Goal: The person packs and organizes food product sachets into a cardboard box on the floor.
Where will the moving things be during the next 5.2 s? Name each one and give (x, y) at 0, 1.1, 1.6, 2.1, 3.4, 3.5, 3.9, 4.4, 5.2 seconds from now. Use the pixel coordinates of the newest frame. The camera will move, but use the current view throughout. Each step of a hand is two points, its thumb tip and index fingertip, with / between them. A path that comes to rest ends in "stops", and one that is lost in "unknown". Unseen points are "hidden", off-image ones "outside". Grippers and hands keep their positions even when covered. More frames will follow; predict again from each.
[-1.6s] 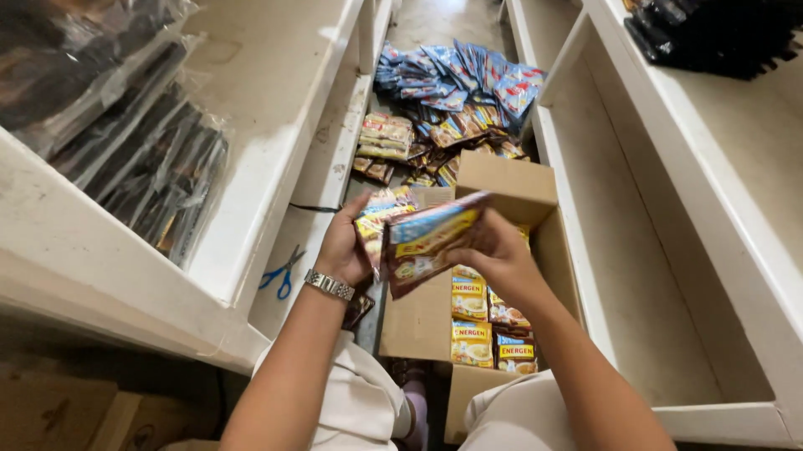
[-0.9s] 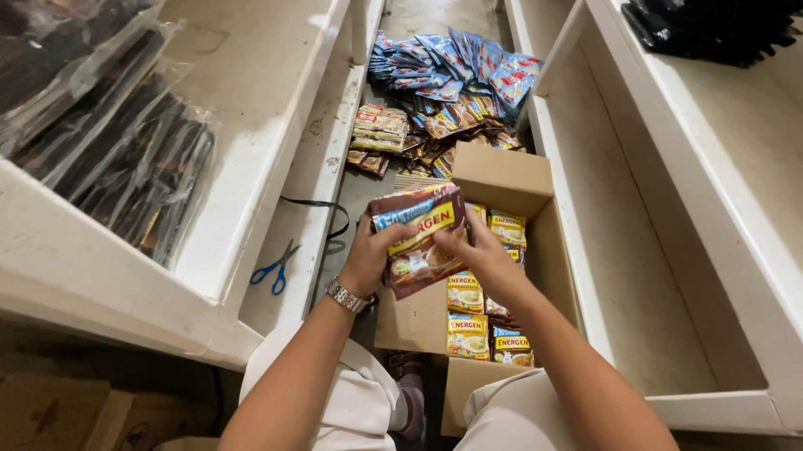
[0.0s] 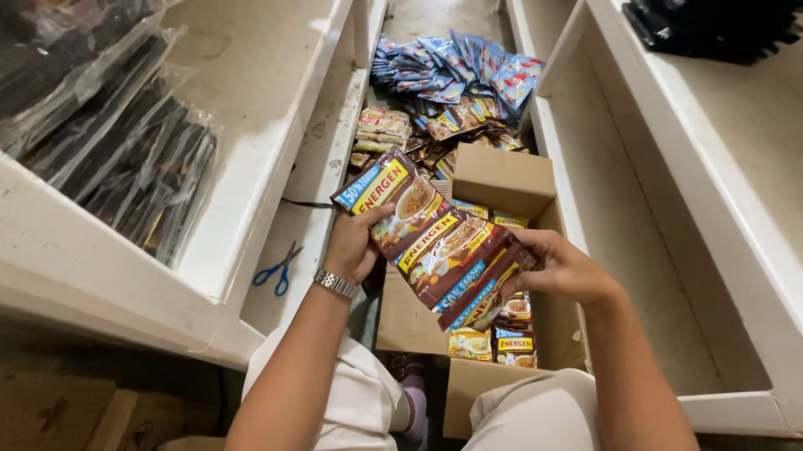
brown Energen sachet strip: (433, 241) (434, 236) (477, 220) (477, 232) (434, 230) (436, 231) (441, 234) (470, 237) (493, 238)
left hand: (394, 207)/(396, 188) (426, 228)/(433, 225) (365, 192)/(420, 208) (395, 205)/(393, 185) (438, 235)/(423, 219) (441, 235)/(419, 217) (432, 225)/(412, 217) (365, 200)/(389, 228) (412, 223)/(374, 196)
right hand: (510, 281)/(489, 247) (446, 229)/(435, 227) (498, 230)/(481, 205) (540, 257)/(515, 211) (455, 217)/(441, 222) (461, 211)/(443, 223) (461, 218)/(446, 224) (492, 237)/(478, 211) (529, 243)/(510, 207)

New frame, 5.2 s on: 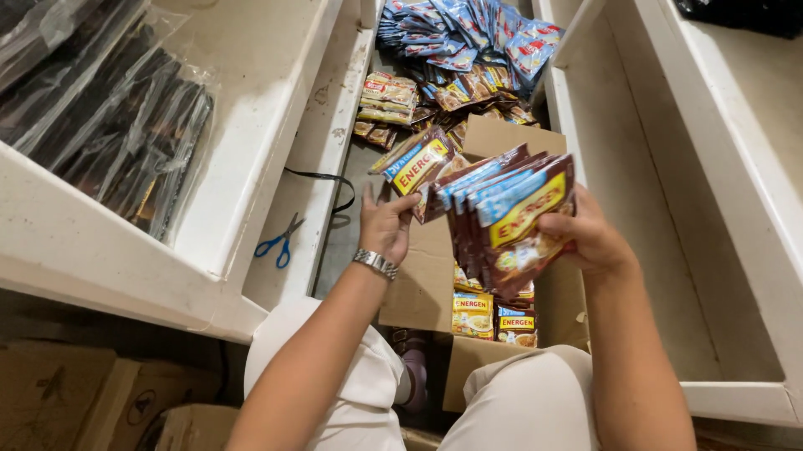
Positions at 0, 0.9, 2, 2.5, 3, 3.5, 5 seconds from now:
brown Energen sachet strip: (502, 215) (453, 199) (440, 193) (453, 196) (449, 194) (526, 272) (552, 242)
left hand: (417, 199)/(378, 170) (432, 192)/(452, 188) (418, 184)/(439, 183) (428, 188)/(446, 192) (427, 189)/(441, 190) (518, 270)/(504, 256) (546, 234)/(505, 226)
right hand: (542, 221)/(522, 183) (522, 176)/(504, 169) (472, 205)/(459, 206) (494, 202)/(475, 204) (523, 201)/(484, 193) (561, 273)/(528, 277) (572, 238)/(553, 247)

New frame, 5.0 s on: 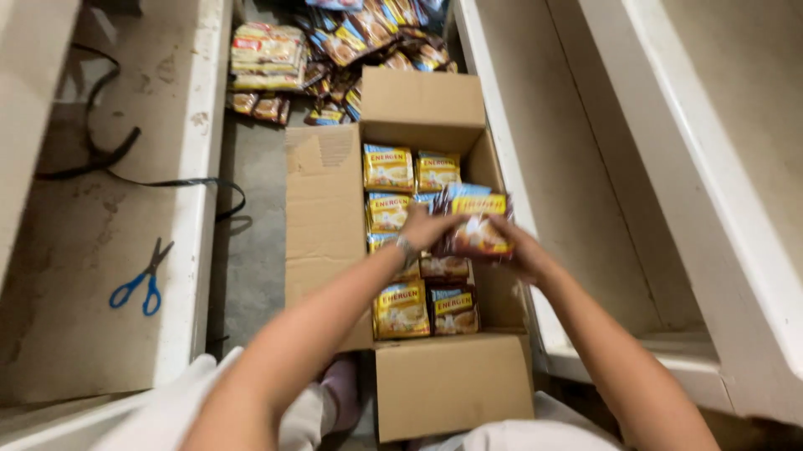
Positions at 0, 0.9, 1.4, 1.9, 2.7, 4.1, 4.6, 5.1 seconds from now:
brown Energen sachet strip: (474, 223) (444, 129) (438, 123) (438, 110) (427, 100) (423, 98) (427, 100) (432, 116)
brown Energen sachet strip: (326, 115) (326, 115) (326, 115) (326, 115) (326, 115) (326, 115) (336, 117) (294, 33)
left hand: (465, 217)/(424, 208) (446, 147)/(426, 141) (447, 152)/(431, 148) (440, 139)/(425, 127) (308, 146)/(310, 147) (322, 124)/(328, 141) (341, 128)/(344, 135) (280, 36)/(287, 53)
right hand: (494, 217)/(477, 227) (471, 138)/(469, 144) (435, 173)/(444, 136) (439, 178)/(444, 135) (435, 177)/(438, 134) (434, 174)/(438, 133) (440, 174)/(442, 135) (438, 186)/(435, 143)

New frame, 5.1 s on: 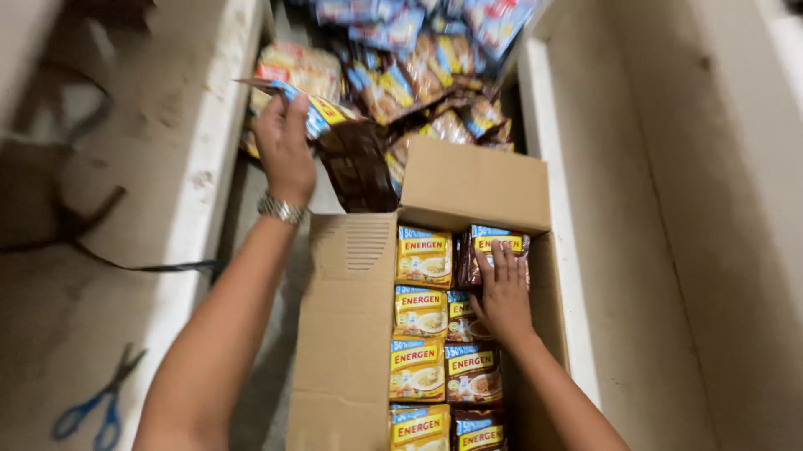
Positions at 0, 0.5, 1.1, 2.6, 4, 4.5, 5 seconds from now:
brown Energen sachet strip: (496, 256) outside stops
brown Energen sachet strip: (329, 132) hidden outside hidden outside outside outside
right hand: (471, 293)/(481, 248) (456, 316)/(471, 258) (360, 376)/(367, 291) outside (498, 433)/(503, 409) outside outside/(373, 412)

